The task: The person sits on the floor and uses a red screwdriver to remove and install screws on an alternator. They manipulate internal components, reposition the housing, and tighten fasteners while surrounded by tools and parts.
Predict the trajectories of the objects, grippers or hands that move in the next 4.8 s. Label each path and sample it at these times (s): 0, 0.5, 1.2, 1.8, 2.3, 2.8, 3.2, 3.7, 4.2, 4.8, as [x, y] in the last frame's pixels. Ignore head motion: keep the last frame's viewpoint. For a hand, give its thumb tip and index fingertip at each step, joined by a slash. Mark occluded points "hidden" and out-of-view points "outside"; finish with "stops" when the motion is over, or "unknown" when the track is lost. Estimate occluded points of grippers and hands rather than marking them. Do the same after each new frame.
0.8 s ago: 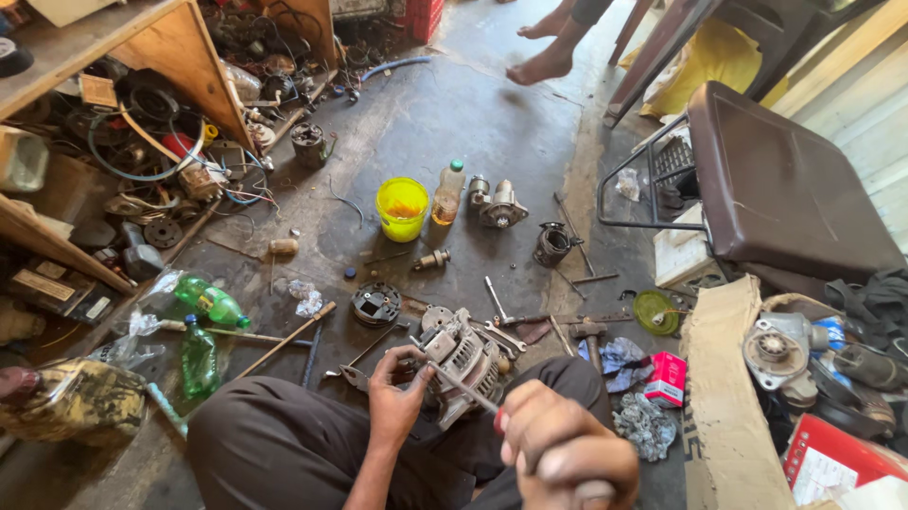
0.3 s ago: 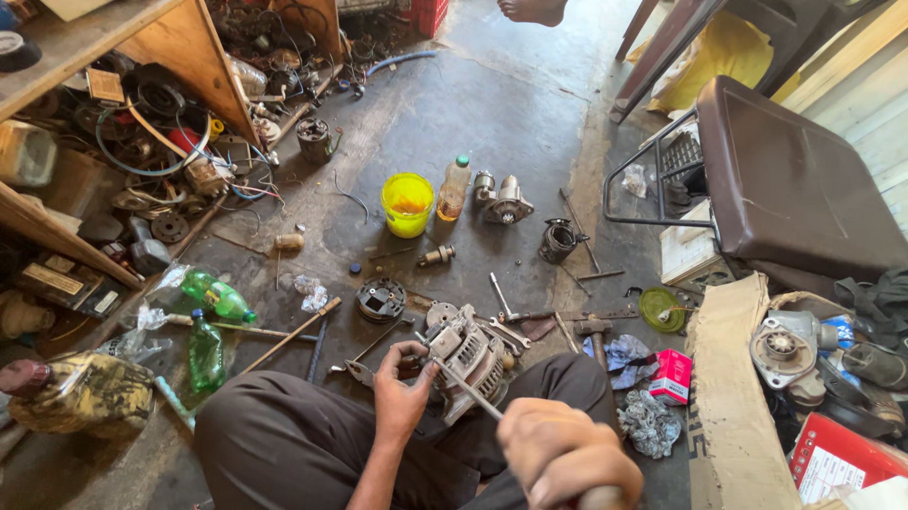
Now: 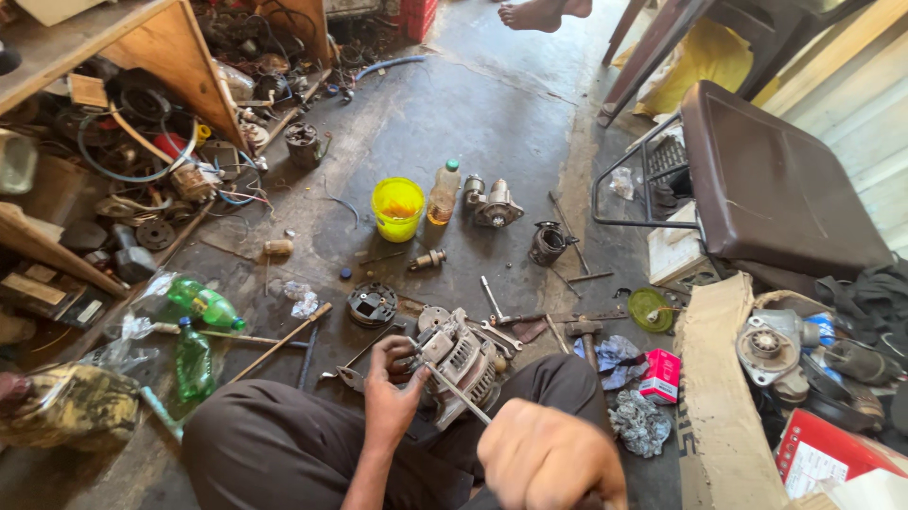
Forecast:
red-handled screwdriver: [485, 419] [481, 417] [518, 417] [517, 430] [531, 427] [623, 439] [603, 418] [545, 374] [526, 371] [501, 355]
silver alternator: [458, 370] [459, 365] [460, 366] [469, 365] [471, 368] [476, 372] [476, 370] [478, 369] [477, 373] [474, 375]
left hand: [429, 369]/[408, 343] [459, 389]/[412, 320] [460, 373]/[426, 324] [476, 362]/[440, 329] [476, 362]/[441, 332] [474, 352]/[453, 321] [475, 341]/[468, 334] [471, 341]/[461, 325] [474, 346]/[468, 328] [457, 343]/[464, 319]
right hand: outside/[571, 483] outside/[559, 496] [647, 484]/[579, 461] [608, 503]/[614, 490] [651, 492]/[615, 494] outside/[733, 508] outside/[695, 472] [626, 431]/[645, 383] [558, 437]/[579, 377] outside

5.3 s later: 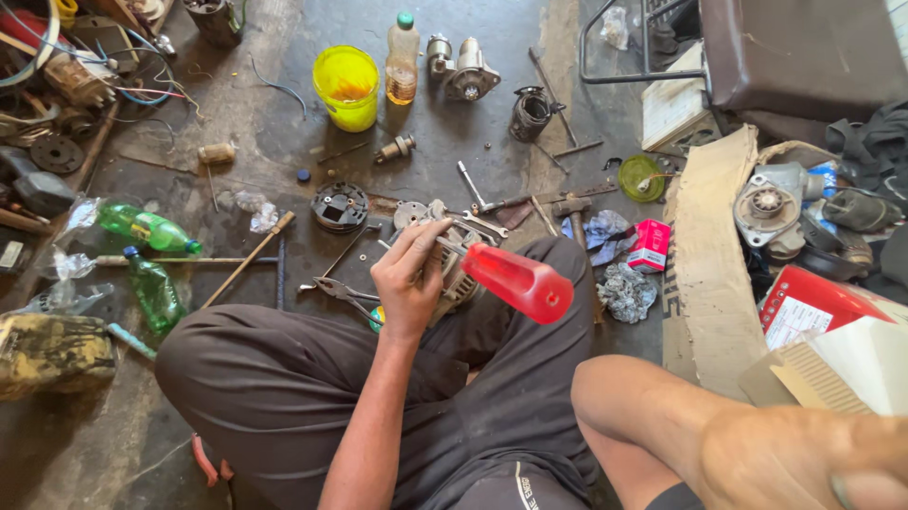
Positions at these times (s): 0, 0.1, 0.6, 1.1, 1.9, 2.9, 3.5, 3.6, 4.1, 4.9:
red-handled screwdriver: [482, 264] [479, 260] [456, 259] [477, 251] [501, 248] [502, 231] [485, 238] [499, 239] [496, 230] [500, 243]
left hand: [437, 241]/[442, 218] [436, 242]/[439, 218] [429, 242]/[434, 217] [435, 245]/[440, 218] [437, 235]/[426, 219] stops
right hand: outside/[867, 461] outside/[858, 463] outside/[827, 473] [720, 415]/[751, 376] [501, 248]/[539, 220] [518, 242]/[542, 178] [489, 255]/[503, 191] [494, 254]/[521, 174] [505, 250]/[523, 184] [509, 259]/[524, 197]

